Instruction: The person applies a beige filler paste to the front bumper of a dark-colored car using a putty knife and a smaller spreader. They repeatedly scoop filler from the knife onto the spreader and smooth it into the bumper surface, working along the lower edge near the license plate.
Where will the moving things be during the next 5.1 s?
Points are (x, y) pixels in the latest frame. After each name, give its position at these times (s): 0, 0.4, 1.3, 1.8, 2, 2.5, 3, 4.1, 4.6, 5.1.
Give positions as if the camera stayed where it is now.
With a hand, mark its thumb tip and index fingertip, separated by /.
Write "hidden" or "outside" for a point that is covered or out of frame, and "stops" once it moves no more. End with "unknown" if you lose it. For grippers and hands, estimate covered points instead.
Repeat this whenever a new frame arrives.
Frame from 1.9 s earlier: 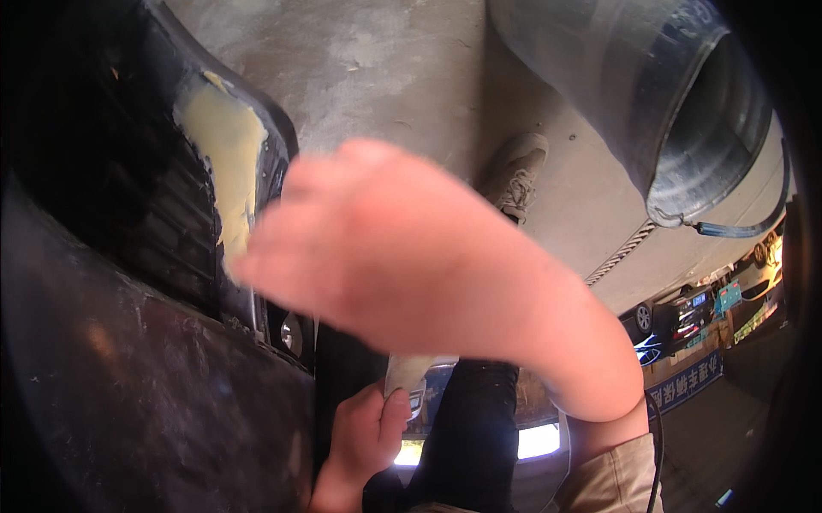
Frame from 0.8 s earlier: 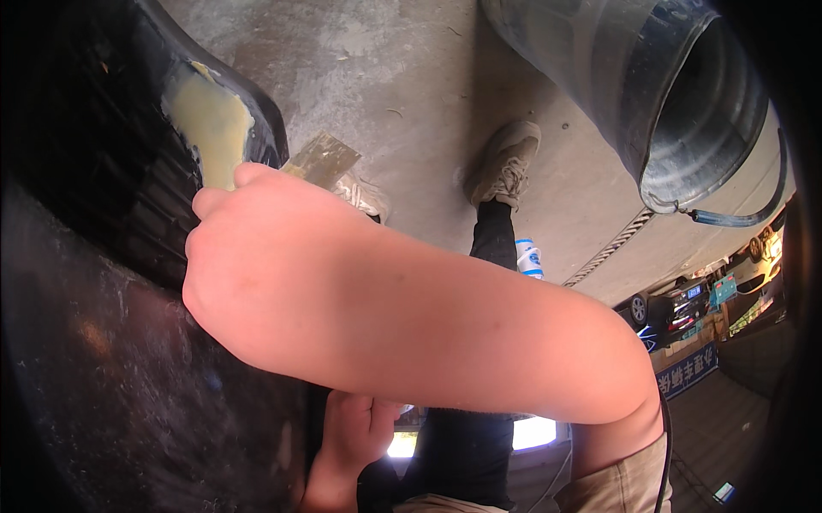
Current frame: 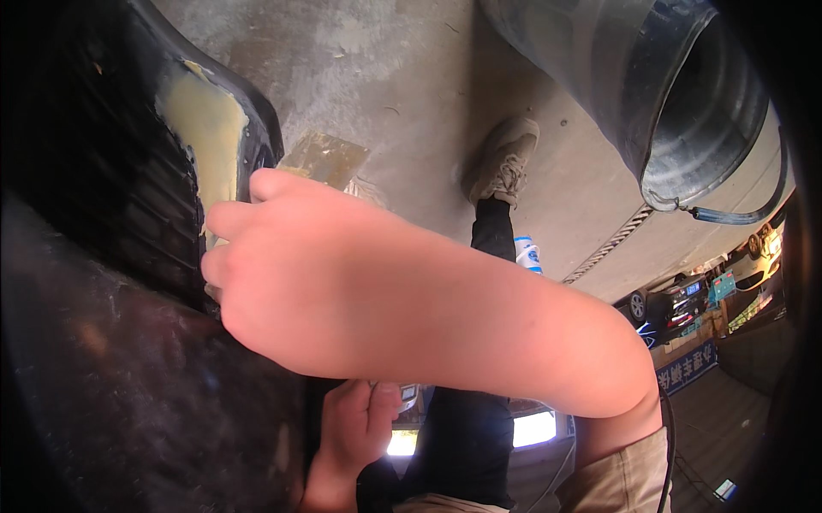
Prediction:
wide putty knife with handle: (383, 383) (389, 354) (400, 343) (398, 359) (401, 365) (407, 385) (407, 401) (553, 274) (422, 300) (410, 313)
flat rectangular filler spreader: (321, 162) (419, 239) (383, 196) (369, 180) (258, 245) (478, 334) (321, 76) (305, 14) outside (270, 6)
left hand: (392, 378)/(395, 389) (380, 385)/(394, 393) (393, 376)/(396, 385) (394, 371)/(399, 387) (393, 371)/(398, 385) (390, 414)/(398, 394) (405, 435)/(412, 390) (516, 362)/(530, 313) (403, 345)/(434, 310) (395, 364)/(403, 297)
right hand: (283, 307)/(292, 306) (444, 259)/(390, 238) (298, 212)/(275, 205) (290, 265)/(261, 233) (312, 295)/(265, 269) (519, 336)/(487, 337) (361, 95)/(331, 60) (324, 28)/(292, 1) (260, 29)/(209, 30) (279, 66)/(219, 69)

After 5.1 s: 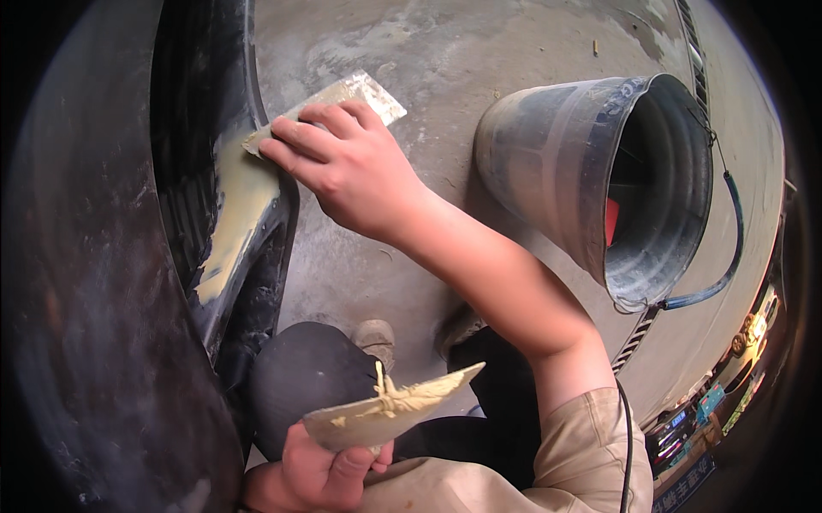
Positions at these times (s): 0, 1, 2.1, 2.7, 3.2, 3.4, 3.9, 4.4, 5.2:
wide putty knife with handle: (379, 414) (387, 411) (366, 382) (329, 391) (362, 417) (373, 432) (387, 439) (393, 437) (397, 441)
flat rectangular filler spreader: (327, 113) (492, 351) (478, 355) (420, 277) (211, 153) (335, 99) hidden hidden hidden
left hand: (355, 457)/(372, 404) (340, 439)/(396, 409) (331, 420)/(375, 409) (302, 439)/(349, 385) (333, 454)/(363, 393) (345, 459)/(387, 415) (357, 480)/(392, 416) (360, 478)/(391, 416) (366, 467)/(410, 416)
right hand: (315, 167)/(274, 144) (445, 188)/(374, 254) (502, 384)/(507, 307) (451, 298)/(407, 265) (268, 176)/(254, 161) (261, 182)/(256, 169) (263, 233)/(267, 228) (281, 258)/(279, 259) (272, 309)/(279, 308)

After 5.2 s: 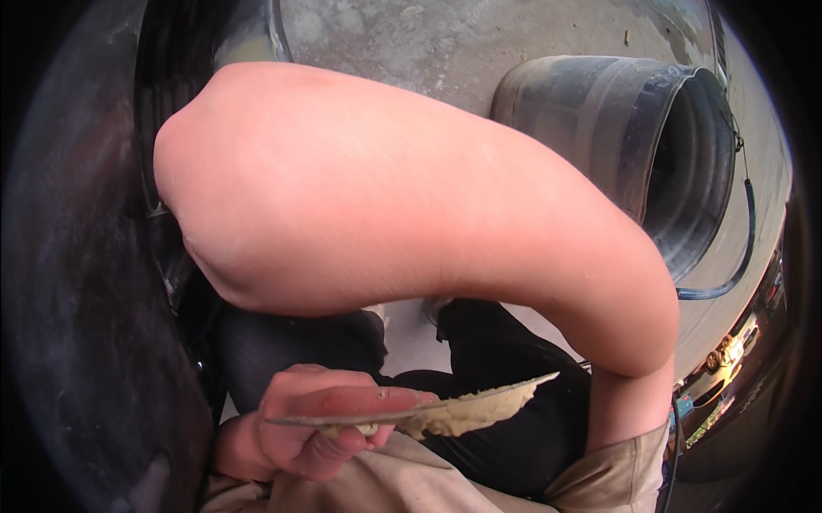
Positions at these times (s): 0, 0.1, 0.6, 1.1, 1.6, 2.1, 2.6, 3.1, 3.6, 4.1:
wide putty knife with handle: (405, 414) (402, 413) (359, 365) (394, 401) (298, 306) (262, 311) (328, 374) (350, 385) (341, 382) (340, 376)
flat rectangular filler spreader: hidden hidden (420, 249) (396, 193) (420, 111) (413, 252) (375, 101) (334, 105) (347, 62) (325, 67)
left hand: (367, 448)/(419, 384) (362, 447)/(414, 380) (322, 425)/(372, 357) (347, 443)/(379, 402) (286, 381)/(331, 320) (313, 368)/(336, 293) (340, 416)/(343, 343) (345, 418)/(374, 376) (343, 413)/(364, 383) (343, 414)/(357, 387)
right hand: (259, 235)/(267, 238) (248, 235)/(263, 237) (525, 282)/(362, 217) (405, 209)/(355, 147) (430, 151)/(405, 77) (396, 350)/(338, 307) (413, 155)/(378, 112) (330, 158)/(291, 149) (340, 101)/(304, 75) (320, 106)/(283, 82)

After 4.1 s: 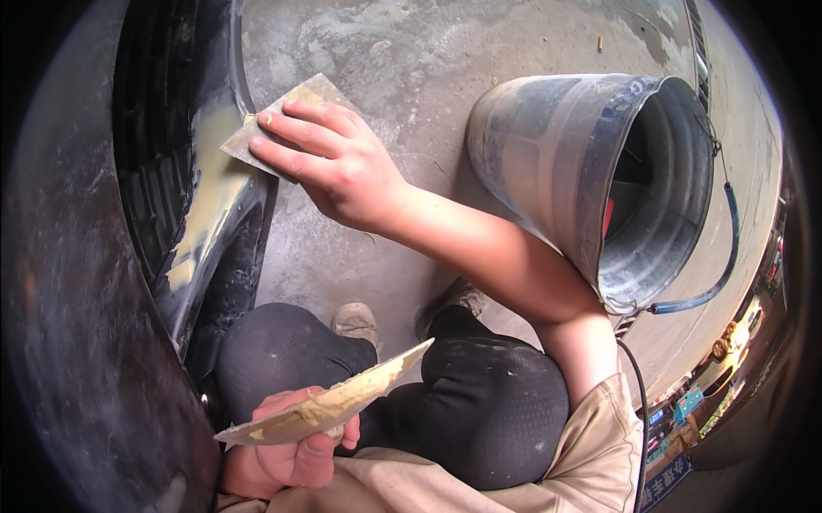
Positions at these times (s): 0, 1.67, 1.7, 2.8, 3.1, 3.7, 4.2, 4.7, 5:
wide putty knife with handle: (324, 408) (301, 388) (300, 387) (308, 383) (307, 382) (303, 385) stops
flat rectangular filler spreader: (293, 126) (386, 95) (386, 96) (277, 88) (277, 97) (279, 89) (295, 92) (286, 93) (284, 68)
left hand: (326, 440)/(340, 416) (295, 433)/(321, 384) (296, 433)/(322, 383) (303, 426)/(336, 397) (312, 433)/(324, 370) (304, 432)/(321, 371) (303, 432)/(317, 371) (303, 429)/(313, 362) (294, 427)/(325, 387)
right hand: (292, 162)/(255, 145) (388, 130)/(373, 112) (389, 130)/(373, 109) (285, 74)/(281, 84) (276, 91)/(282, 92) (282, 76)/(281, 88) (296, 79)/(300, 90) (285, 83)/(298, 88) (287, 61)/(294, 71)

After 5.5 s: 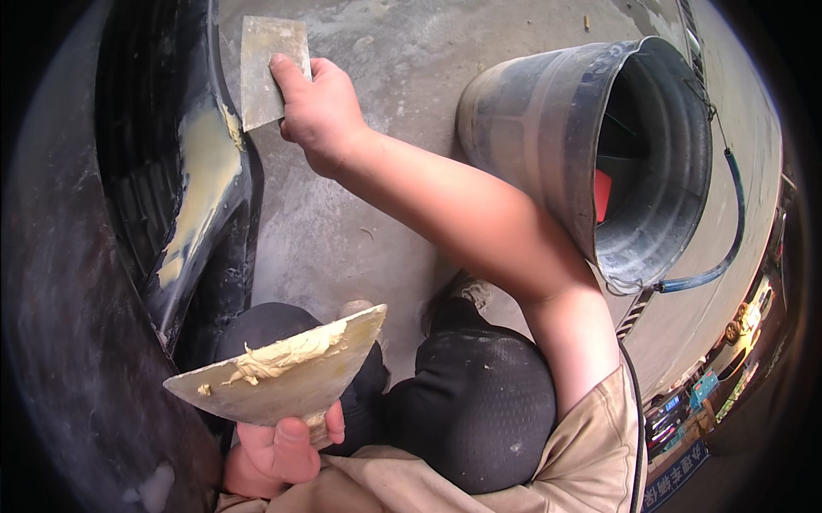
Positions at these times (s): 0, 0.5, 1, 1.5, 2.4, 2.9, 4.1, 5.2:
wide putty knife with handle: (285, 376) (286, 377) (290, 375) (292, 375) (291, 377) (332, 385) (321, 360) (326, 363)
flat rectangular filler spreader: (274, 71) (275, 100) (276, 113) (284, 126) (272, 143) (320, 283) (333, 123) (287, 116)
left hand: (281, 418)/(318, 383) (283, 420)/(313, 377) (286, 418)/(323, 387) (291, 423)/(310, 363) (290, 424)/(309, 364) (300, 422)/(348, 409) (297, 414)/(340, 385) (302, 413)/(349, 416)
right hand: (272, 63)/(276, 75) (274, 91)/(289, 94) (273, 106)/(290, 104) (280, 127)/(300, 118) (276, 147)/(297, 132) (248, 193)/(294, 298) (370, 138)/(350, 103) (266, 162)/(232, 135)

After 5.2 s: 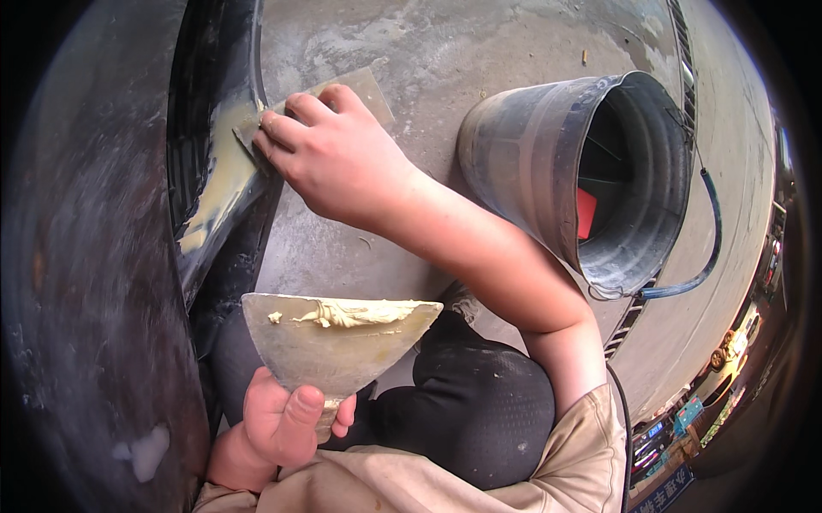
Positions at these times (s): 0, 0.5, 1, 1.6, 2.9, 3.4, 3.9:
wide putty knife with handle: (334, 342) (335, 344) (312, 333) (316, 354) (314, 348) (296, 356) (331, 347)
flat rectangular filler spreader: (315, 118) (264, 179) (381, 295) (295, 113) (340, 165) (371, 238) (303, 105)
left hand: (308, 386)/(349, 399) (313, 392)/(347, 380) (293, 383)/(334, 366) (299, 402)/(327, 348) (293, 394)/(332, 360) (274, 412)/(319, 358) (310, 396)/(338, 355)
right hand: (290, 157)/(262, 128) (292, 200)/(258, 172) (426, 290)/(356, 253) (322, 134)/(290, 99) (374, 214)/(328, 152) (380, 239)/(333, 236) (289, 139)/(257, 112)

